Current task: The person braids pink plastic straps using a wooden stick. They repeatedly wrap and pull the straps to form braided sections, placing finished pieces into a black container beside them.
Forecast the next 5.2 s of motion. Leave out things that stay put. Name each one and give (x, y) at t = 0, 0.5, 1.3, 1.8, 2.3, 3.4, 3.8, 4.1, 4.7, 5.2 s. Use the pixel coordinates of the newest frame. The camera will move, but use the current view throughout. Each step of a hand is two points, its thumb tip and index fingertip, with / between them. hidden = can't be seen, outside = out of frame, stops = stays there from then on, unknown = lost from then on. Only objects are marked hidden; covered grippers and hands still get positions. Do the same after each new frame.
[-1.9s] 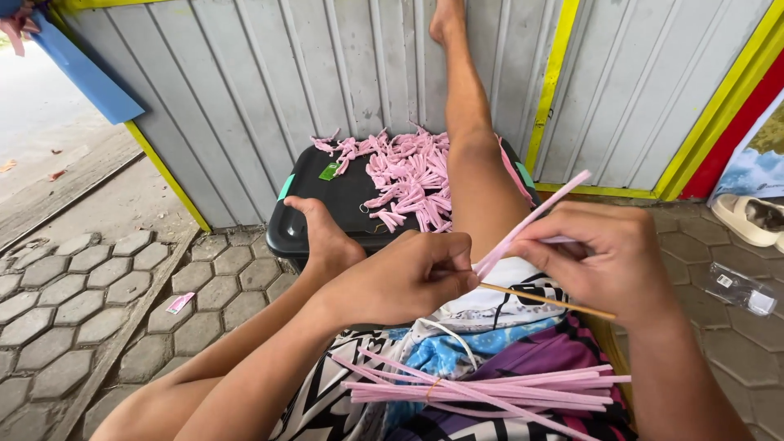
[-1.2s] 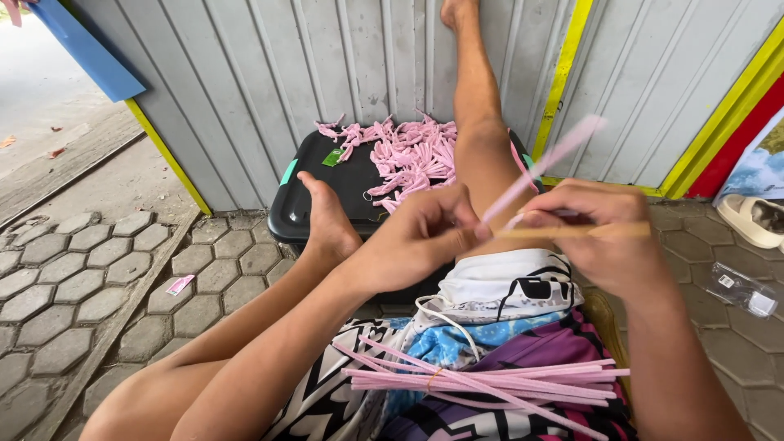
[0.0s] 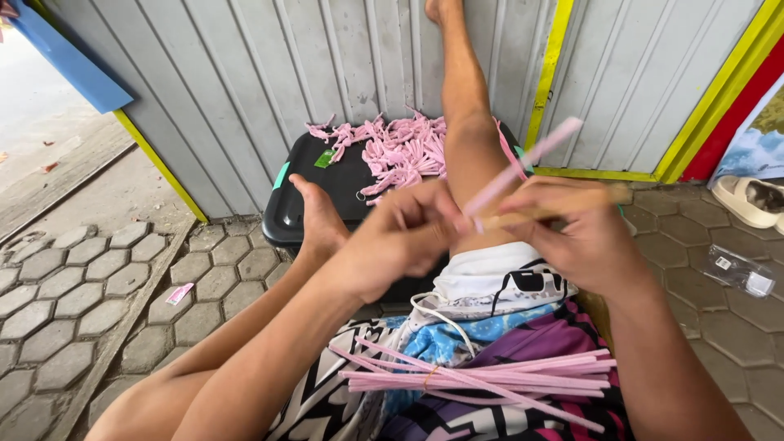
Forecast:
wooden stick: (551, 208) (506, 153) (499, 173) (532, 271) (489, 129) (533, 186) (549, 207) (541, 196) (528, 176) (559, 206)
pink strap piece being braided: (488, 202) (450, 171) (454, 179) (494, 245) (438, 151) (493, 229) (489, 220) (499, 246) (471, 213) (478, 237)
left hand: (469, 223)/(450, 234) (446, 189)/(435, 204) (439, 193)/(434, 207) (465, 262)/(445, 262) (424, 176)/(407, 196) (459, 231)/(439, 236) (478, 239)/(465, 248) (472, 249)/(450, 250) (456, 231)/(456, 234) (468, 214)/(475, 218)
right hand: (498, 225)/(489, 212) (473, 224)/(479, 232) (477, 221)/(479, 225) (495, 244)/(496, 241) (503, 208)/(508, 214) (490, 232)/(493, 228) (513, 230)/(510, 224) (491, 248)/(498, 244) (493, 212)/(493, 211) (506, 225)/(511, 219)

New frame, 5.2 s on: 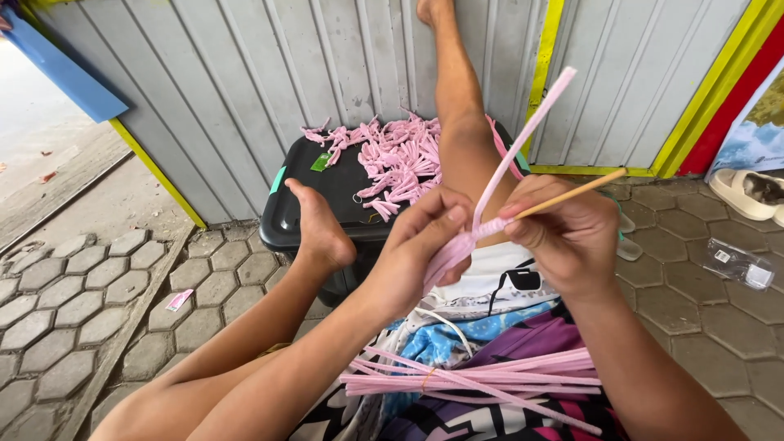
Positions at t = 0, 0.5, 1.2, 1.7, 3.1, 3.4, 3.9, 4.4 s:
wooden stick: (551, 202) (571, 224) (599, 181) (619, 150) hidden hidden (606, 195) (576, 235)
pink strap piece being braided: (472, 235) (491, 193) (470, 105) (589, 147) (601, 187) (593, 215) (554, 202) (548, 281)
left hand: (461, 213)/(468, 217) (425, 176)/(440, 169) (494, 151)/(502, 150) (529, 188)/(539, 169) (510, 205)/(506, 206) (507, 212)/(494, 236) (507, 211)/(503, 239) (538, 231)/(494, 249)
right hand: (499, 223)/(504, 216) (536, 205)/(544, 202) (541, 180)/(543, 172) (561, 170)/(558, 159) (569, 202)/(575, 190) (557, 229)/(560, 209) (518, 218)/(525, 212) (525, 233)/(529, 218)

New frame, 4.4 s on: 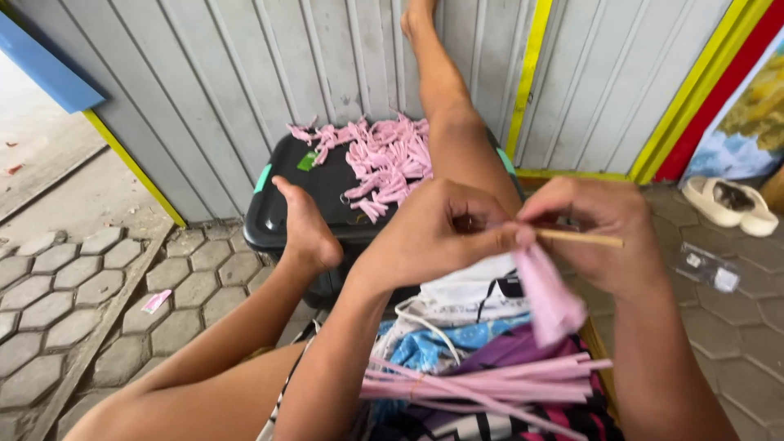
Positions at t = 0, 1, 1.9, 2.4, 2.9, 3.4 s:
wooden stick: (570, 236) (529, 218) (518, 168) (526, 247) (535, 275) (533, 263)
pink strap piece being braided: (541, 282) (489, 240) (477, 207) (480, 263) (480, 282) (473, 276)
left hand: (534, 232)/(489, 250) (492, 224)/(487, 229) (478, 179)/(455, 202) (493, 237)/(476, 245) (490, 260)/(492, 263) (491, 251)/(475, 266)
right hand: (519, 234)/(523, 220) (516, 222)/(505, 213) (514, 203)/(510, 194) (507, 205)/(516, 203) (505, 220)/(506, 216) (509, 217)/(512, 214)

